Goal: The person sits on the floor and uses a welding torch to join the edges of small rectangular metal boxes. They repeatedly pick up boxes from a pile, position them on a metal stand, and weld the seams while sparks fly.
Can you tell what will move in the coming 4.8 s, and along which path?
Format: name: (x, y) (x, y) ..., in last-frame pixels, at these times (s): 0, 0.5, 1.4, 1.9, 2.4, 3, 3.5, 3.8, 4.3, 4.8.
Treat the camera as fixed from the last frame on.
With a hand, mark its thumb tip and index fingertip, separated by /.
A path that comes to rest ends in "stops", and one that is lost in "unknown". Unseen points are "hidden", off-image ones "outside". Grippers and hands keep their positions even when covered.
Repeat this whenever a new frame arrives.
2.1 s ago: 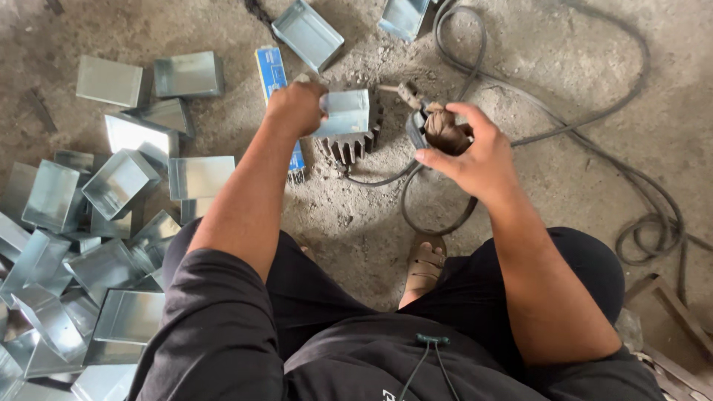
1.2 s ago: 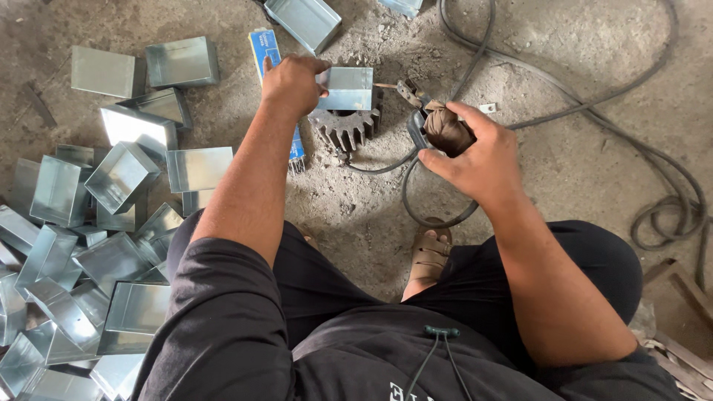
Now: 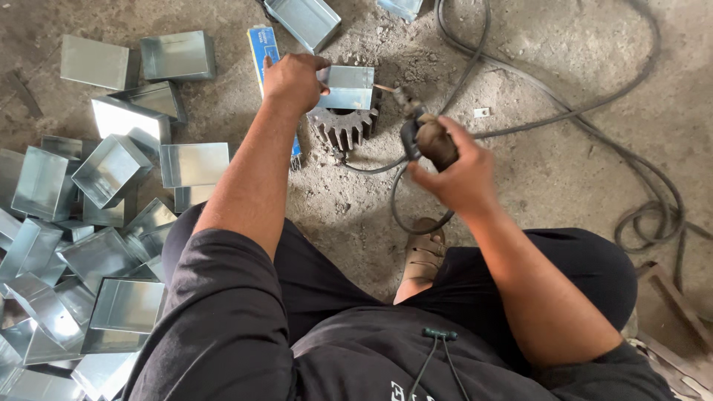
welding electrode holder with cable: (426, 134) (440, 131) (427, 135) (428, 134) (430, 131) (437, 124) (428, 129) (427, 129) (427, 129) (439, 122)
left hand: (327, 93)/(330, 65) (325, 87)/(324, 62) (326, 92)/(321, 62) (324, 91)/(320, 61) (324, 90)/(319, 61) (322, 85)/(317, 59) (326, 89)/(320, 59) (326, 89)/(319, 64) (322, 80)/(315, 68) (328, 87)/(322, 56)
right hand: (415, 162)/(440, 118) (428, 152)/(448, 119) (412, 166)/(442, 120) (416, 160)/(443, 118) (420, 155)/(448, 118) (433, 147)/(451, 118) (413, 156)/(444, 113) (410, 156)/(441, 114) (410, 156)/(442, 114) (423, 145)/(455, 105)

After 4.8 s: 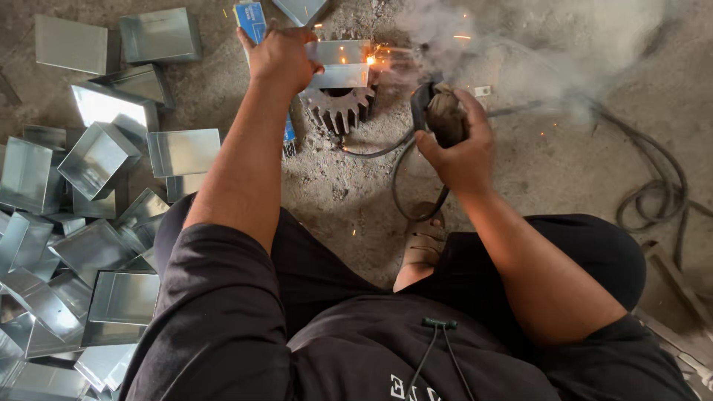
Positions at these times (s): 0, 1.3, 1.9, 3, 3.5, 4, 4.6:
welding electrode holder with cable: (438, 109) (428, 108) (430, 109) (468, 72) (482, 74) (465, 88) (429, 115)
small rectangular sheet-metal box: (336, 63) (340, 79) (342, 79) (330, 67) (321, 67) (335, 56) (339, 71)
left hand: (322, 71)/(314, 38) (313, 80)/(324, 58) (306, 73)/(323, 60) (313, 90)/(325, 82) (306, 77)/(289, 109) (312, 59)/(310, 42) (317, 75)/(318, 53)
right hand: (421, 134)/(455, 91) (409, 138)/(445, 91) (410, 139)/(443, 94) (465, 90)/(479, 65) (503, 74)/(483, 69) (455, 112)/(471, 75) (407, 144)/(437, 94)

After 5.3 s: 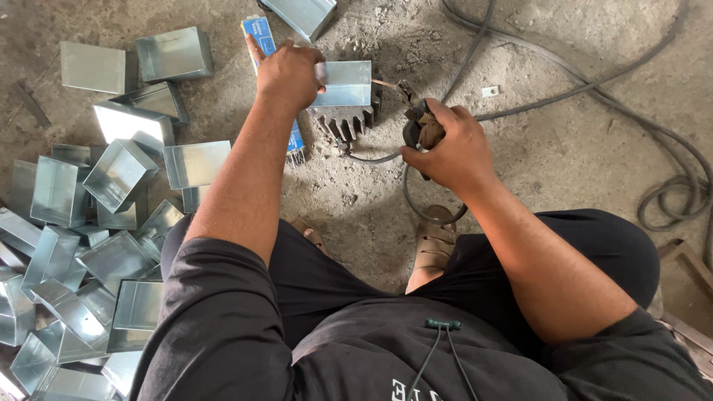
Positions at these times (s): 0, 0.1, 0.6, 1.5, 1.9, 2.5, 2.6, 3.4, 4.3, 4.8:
welding electrode holder with cable: (423, 125) (423, 123) (423, 123) (438, 110) (435, 108) (439, 109) (439, 107) (428, 115) (418, 117) (417, 117)
small rectangular sheet-metal box: (340, 85) (340, 83) (339, 85) (337, 88) (335, 107) (322, 90) (324, 90) (346, 93) stops
left hand: (319, 89)/(320, 70) (318, 87)/(318, 74) (314, 79)/(309, 70) (308, 67)/(324, 26) (315, 75)/(313, 92) (329, 119)/(326, 98) (313, 121)/(320, 114) (316, 93)/(335, 78) (320, 89)/(335, 75) (315, 85)/(326, 72)
right hand: (403, 153)/(430, 101) (405, 154)/(424, 107) (406, 152)/(433, 102) (414, 135)/(446, 89) (409, 133)/(435, 90) (413, 132)/(444, 87) (414, 131)/(444, 86) (407, 137)/(432, 92) (400, 146)/(425, 97) (399, 145)/(424, 95)

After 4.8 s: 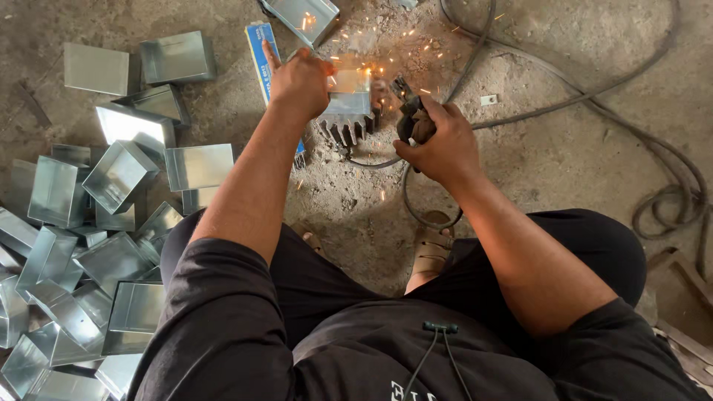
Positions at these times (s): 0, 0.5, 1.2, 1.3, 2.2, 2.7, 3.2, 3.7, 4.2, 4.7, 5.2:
welding electrode holder with cable: (414, 118) (417, 120) (414, 115) (415, 115) (425, 104) (435, 86) (436, 84) (421, 93) (521, 113) (536, 97) (485, 118)
small rectangular sheet-metal box: (342, 94) (342, 93) (342, 92) (343, 92) (340, 90) (343, 131) outside stops
small rectangular sheet-metal box: hidden hidden hidden hidden hidden hidden hidden hidden (263, 258) (276, 257) (244, 124)
left hand: (314, 86)/(325, 73) (318, 85)/(316, 79) (328, 77)/(321, 72) (325, 81)/(318, 81) (314, 90)/(330, 72) (316, 117)/(333, 105) (301, 60)/(294, 23) (188, 222)/(175, 212) (294, 249)/(293, 241) (266, 240)/(265, 237) (240, 128)/(231, 87)
right hand: (396, 145)/(422, 96) (398, 143)/(423, 97) (398, 142)/(423, 93) (397, 141)/(423, 92) (403, 123)/(427, 82) (410, 106)/(436, 74) (410, 100)/(431, 80) (392, 112)/(414, 91) (496, 122)/(513, 112) (511, 110)/(526, 88) (459, 135)/(474, 108)

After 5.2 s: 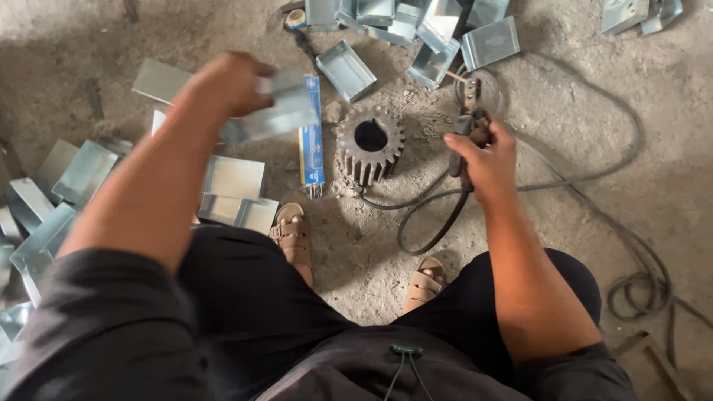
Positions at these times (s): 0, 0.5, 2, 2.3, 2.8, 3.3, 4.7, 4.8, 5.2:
welding electrode holder with cable: (470, 128) (451, 138) (436, 138) (436, 140) (449, 126) (454, 130) (446, 138) stops
small rectangular sheet-metal box: (273, 108) (368, 115) (371, 105) (370, 106) (369, 105) (363, 111) (377, 115) stops
left hand: (270, 110)/(270, 77) (355, 116)/(375, 96) (355, 109)/(346, 85) (359, 103)/(351, 81) (358, 110)/(354, 66) (354, 137)/(361, 128) (354, 112)/(366, 97) stops
right hand: (447, 138)/(463, 121) (430, 150)/(451, 130) (417, 156)/(442, 125) (418, 155)/(439, 131) (428, 141)/(447, 118) (430, 141)/(458, 116) (425, 150)/(448, 127) (426, 150)/(446, 127) (427, 152)/(446, 134)

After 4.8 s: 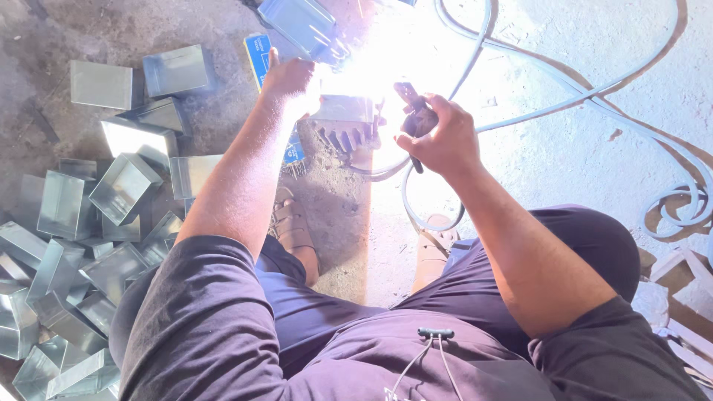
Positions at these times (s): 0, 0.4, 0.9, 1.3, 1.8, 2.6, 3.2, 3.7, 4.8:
welding electrode holder with cable: (419, 117) (419, 119) (429, 99) (431, 94) (433, 96) (430, 109) (413, 118) (414, 118) (420, 108)
small rectangular sheet-metal box: (341, 98) (340, 100) (343, 98) (328, 89) (315, 96) (331, 93) stops
left hand: (314, 100)/(324, 81) (313, 98)/(326, 79) (315, 101)/(323, 82) (307, 114)/(318, 109) (292, 107)/(260, 98) (315, 105)/(322, 76) (312, 107)/(307, 77) (318, 107)/(311, 76) (312, 105)/(306, 30)
right hand: (399, 135)/(417, 102) (401, 137)/(419, 111) (404, 118)/(425, 92) (405, 112)/(432, 80) (407, 116)/(437, 81) (405, 126)/(432, 89) (393, 141)/(421, 100) (395, 140)/(419, 105) (397, 127)/(418, 98)

